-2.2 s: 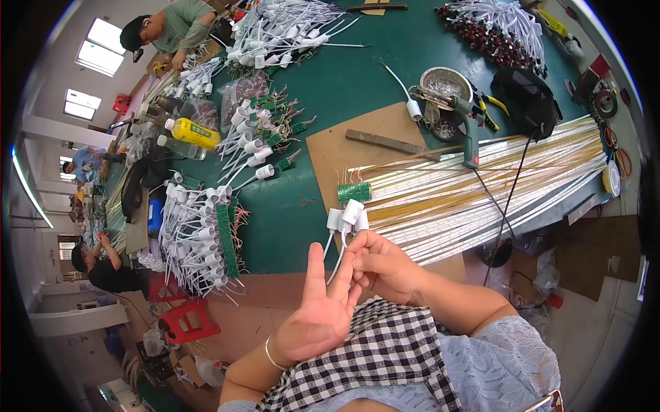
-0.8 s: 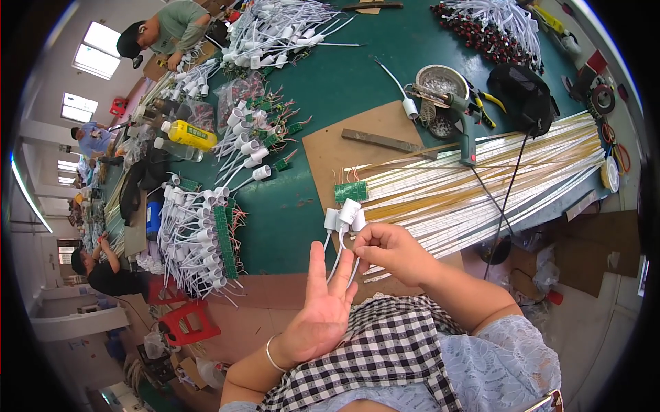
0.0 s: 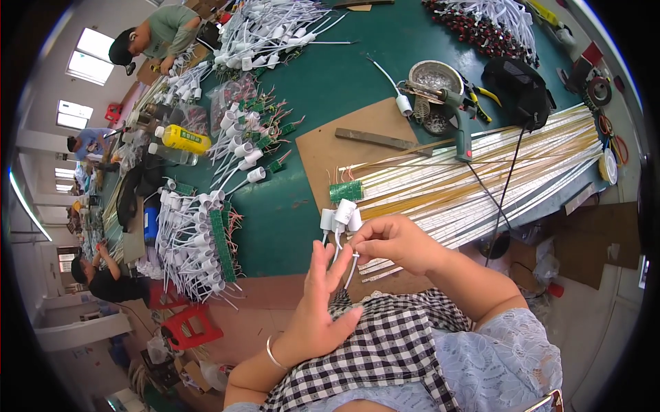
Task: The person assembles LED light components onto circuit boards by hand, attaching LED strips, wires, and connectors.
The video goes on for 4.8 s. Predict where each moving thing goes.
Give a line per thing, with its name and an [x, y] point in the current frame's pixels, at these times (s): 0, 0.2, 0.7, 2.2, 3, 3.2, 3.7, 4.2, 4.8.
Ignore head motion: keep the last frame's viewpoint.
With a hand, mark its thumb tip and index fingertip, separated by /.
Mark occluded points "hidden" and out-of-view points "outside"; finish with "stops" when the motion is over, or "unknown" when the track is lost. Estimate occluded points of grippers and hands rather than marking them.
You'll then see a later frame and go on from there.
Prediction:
left hand: [361, 317]/[321, 246] [343, 275]/[303, 229] [332, 261]/[295, 229] [340, 301]/[320, 241] [360, 323]/[328, 247] [361, 323]/[329, 247] [365, 325]/[333, 247] stops
right hand: [357, 246]/[352, 249] [353, 253]/[347, 253] [344, 261]/[343, 259] [359, 253]/[356, 254] [358, 259]/[355, 253] [359, 260]/[355, 254] [362, 252]/[359, 253] stops

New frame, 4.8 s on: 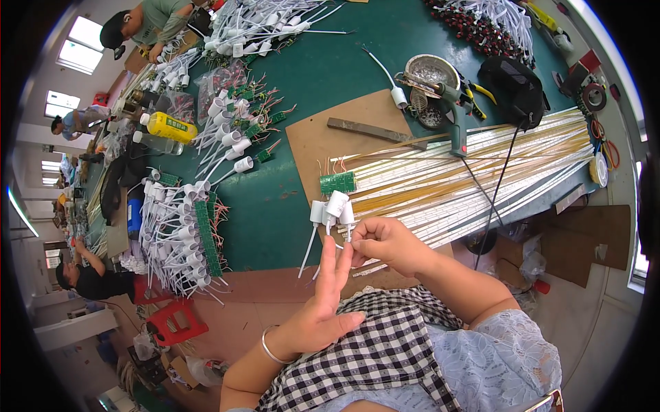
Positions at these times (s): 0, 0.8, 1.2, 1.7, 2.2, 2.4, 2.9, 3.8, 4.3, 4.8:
short green circuit board with three white sockets: [335, 195] [335, 195] [335, 195] [335, 195] [335, 195] [335, 195] [335, 185] [279, 245] [303, 231] [242, 272]
single white socket with cable: [337, 204] [337, 204] [337, 204] [337, 204] [337, 204] [337, 204] [337, 204] [363, 156] [338, 191] [350, 182]
long white LED strip: hidden hidden hidden hidden hidden hidden hidden [394, 195] [415, 194] [434, 175]
right hand: [354, 244]/[352, 248] [352, 243]/[354, 247] [352, 243]/[354, 246] [350, 240]/[351, 244] [352, 238]/[352, 243] [365, 227]/[367, 234] [348, 187]/[361, 182] [368, 131]/[364, 133] [345, 193]/[338, 179] [375, 184]/[372, 183]

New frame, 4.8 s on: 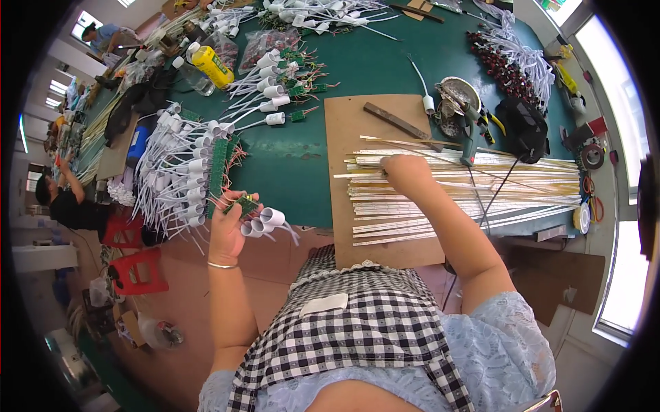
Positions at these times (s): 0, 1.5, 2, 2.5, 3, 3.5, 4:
short green circuit board with three white sockets: [251, 212] [303, 205] [297, 183] [285, 182] [277, 60] [272, 63] [272, 63]
single white socket with cable: [370, 161] [314, 223] [306, 197] [296, 202] [283, 80] [271, 84] [271, 84]
left hand: [238, 203]/[240, 194] [293, 185]/[299, 180] [285, 161]/[293, 160] [290, 172]/[255, 146] [235, 216]/[223, 197] [205, 204]/[204, 191] [216, 205]/[202, 183]
right hand: [392, 169]/[388, 168] [298, 196]/[303, 186] [293, 173]/[298, 168] [281, 178]/[279, 161] [291, 48]/[303, 50] [309, 51]/[319, 53] [209, 176]/[218, 168]

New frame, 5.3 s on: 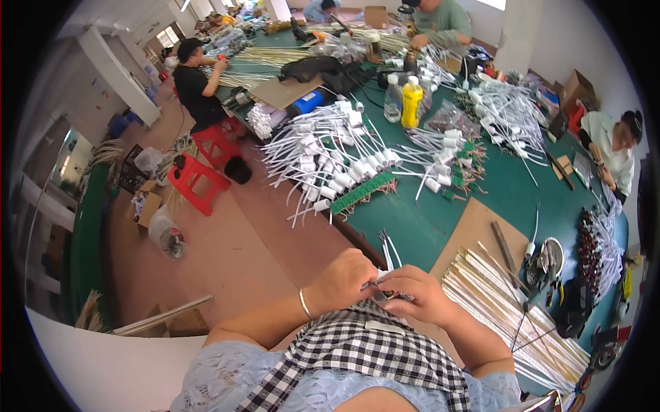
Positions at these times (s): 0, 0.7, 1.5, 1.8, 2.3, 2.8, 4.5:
long green circuit board with a row of white sockets: [383, 289] [380, 309] [380, 317] [386, 319] [372, 294] [355, 291] [386, 284]
left hand: [376, 289]/[376, 277] [357, 303]/[360, 299] [350, 307]/[350, 312] [351, 309]/[349, 320] [336, 290]/[333, 291] [354, 295]/[355, 273] [365, 292]/[365, 278]
right hand: [385, 309]/[383, 287] [384, 341]/[402, 326] [399, 334]/[396, 330] [393, 307]/[383, 302] [391, 323]/[371, 295] [342, 293]/[347, 280] [413, 302]/[414, 293]

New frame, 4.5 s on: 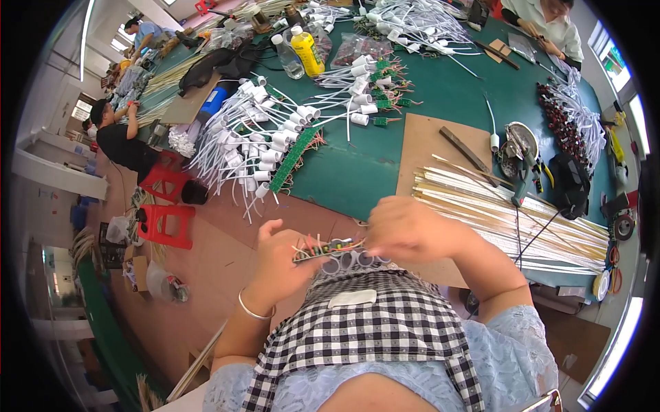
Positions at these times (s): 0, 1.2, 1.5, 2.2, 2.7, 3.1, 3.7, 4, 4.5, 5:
long green circuit board with a row of white sockets: [330, 250] [330, 264] [339, 264] [342, 264] [346, 263] [347, 258] [331, 253] [319, 253] [334, 241] [347, 243]
left hand: [326, 262]/[319, 248] [319, 272]/[321, 259] [326, 269]/[329, 257] [326, 273]/[325, 259] [333, 270]/[337, 257] [328, 265]/[330, 252] [289, 251]/[292, 249] [302, 258]/[299, 243] [310, 248]/[304, 238] [314, 242]/[313, 235]
right hand: [374, 254]/[371, 245] [364, 273]/[359, 262] [377, 268]/[369, 262] [381, 275]/[369, 258] [381, 274]/[382, 266] [383, 271]/[383, 266] [380, 242]/[375, 229] [365, 249]/[358, 242] [380, 229]/[375, 225] [361, 244]/[346, 223]

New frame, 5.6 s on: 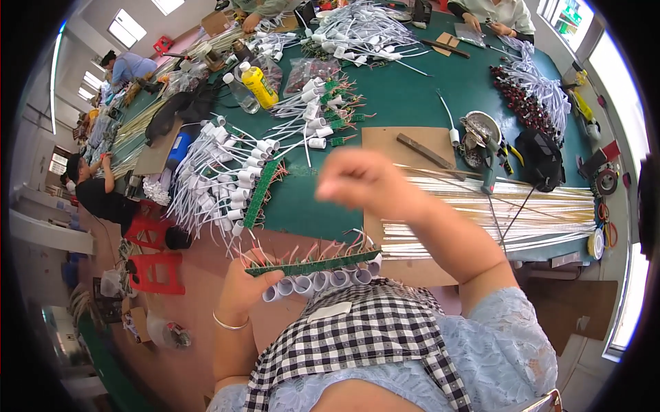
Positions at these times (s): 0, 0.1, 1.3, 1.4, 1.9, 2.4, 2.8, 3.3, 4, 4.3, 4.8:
long green circuit board with a row of white sockets: [315, 266] [313, 268] [307, 287] [304, 289] [325, 280] [310, 252] [321, 263] [325, 257] [322, 234] [316, 222] [311, 224]
left hand: [280, 273]/[275, 264] [279, 280]/[273, 270] [269, 294]/[264, 288] [267, 297]/[263, 288] [288, 288]/[296, 279] [284, 273]/[277, 263] [289, 283]/[283, 272] [299, 269]/[294, 256] [288, 241]/[284, 237] [283, 235]/[278, 228] [284, 235]/[279, 229]
right hand: [323, 199]/[319, 190] [360, 194]/[344, 177] [368, 264]/[350, 264] [365, 270]/[350, 267] [370, 260]/[354, 258] [393, 217]/[392, 216] [388, 279]/[357, 253] [388, 263]/[365, 252] [358, 214]/[351, 222] [422, 138]/[385, 125] [439, 139]/[414, 111]

